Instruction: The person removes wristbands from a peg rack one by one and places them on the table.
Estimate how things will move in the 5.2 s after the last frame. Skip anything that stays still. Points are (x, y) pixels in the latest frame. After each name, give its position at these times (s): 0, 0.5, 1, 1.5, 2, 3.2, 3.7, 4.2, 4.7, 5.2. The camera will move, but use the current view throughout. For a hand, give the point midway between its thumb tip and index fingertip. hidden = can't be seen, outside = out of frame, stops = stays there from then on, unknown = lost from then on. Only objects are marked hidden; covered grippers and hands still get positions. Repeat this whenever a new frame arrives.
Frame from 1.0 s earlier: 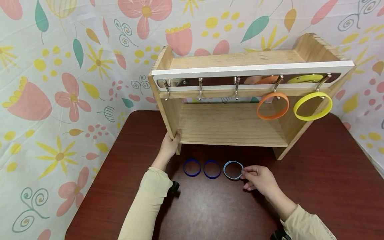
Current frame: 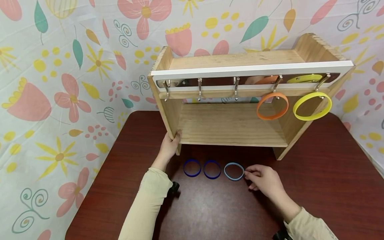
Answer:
right hand: (251, 173) (258, 162) (264, 151) (269, 142) (273, 136) (278, 124) (283, 121) (283, 121) (281, 123) (280, 123)

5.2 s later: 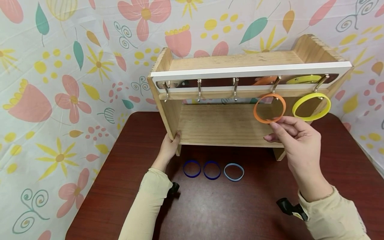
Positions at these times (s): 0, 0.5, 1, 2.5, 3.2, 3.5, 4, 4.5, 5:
orange wristband: (270, 108) (270, 108) (272, 108) (280, 114) (271, 129) (269, 134) (266, 140) (266, 146) (265, 151)
right hand: (280, 124) (278, 124) (284, 121) (294, 125) (286, 140) (284, 145) (282, 151) (282, 157) (281, 161)

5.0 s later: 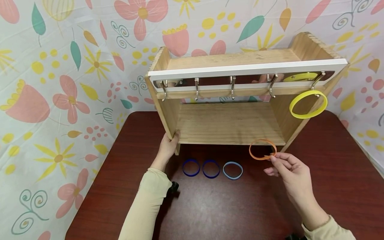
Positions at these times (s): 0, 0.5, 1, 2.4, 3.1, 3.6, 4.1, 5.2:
orange wristband: (263, 149) (261, 155) (258, 160) (252, 172) stops
right hand: (279, 158) (275, 162) (271, 167) (267, 176) (267, 177) (269, 176) (272, 169) (281, 151)

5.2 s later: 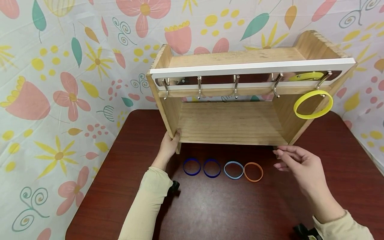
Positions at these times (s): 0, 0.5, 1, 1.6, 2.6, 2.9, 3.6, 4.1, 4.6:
yellow wristband: (313, 105) (313, 105) (313, 105) (313, 105) (314, 105) (315, 105) (309, 113) (302, 122) (292, 133)
right hand: (284, 151) (290, 143) (299, 134) (312, 122) (322, 118) (325, 117) (322, 123) (317, 130) (309, 141)

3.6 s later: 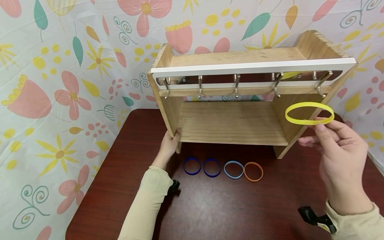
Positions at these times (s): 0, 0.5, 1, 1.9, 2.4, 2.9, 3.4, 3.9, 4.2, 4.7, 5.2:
yellow wristband: (310, 113) (302, 121) (293, 133) (281, 147) (277, 155) (275, 161) (275, 167) (275, 171) (275, 172) stops
right hand: (322, 123) (318, 130) (309, 141) (297, 155) (293, 161) (292, 165) (291, 170) (291, 173) (291, 176) (292, 178) (294, 175)

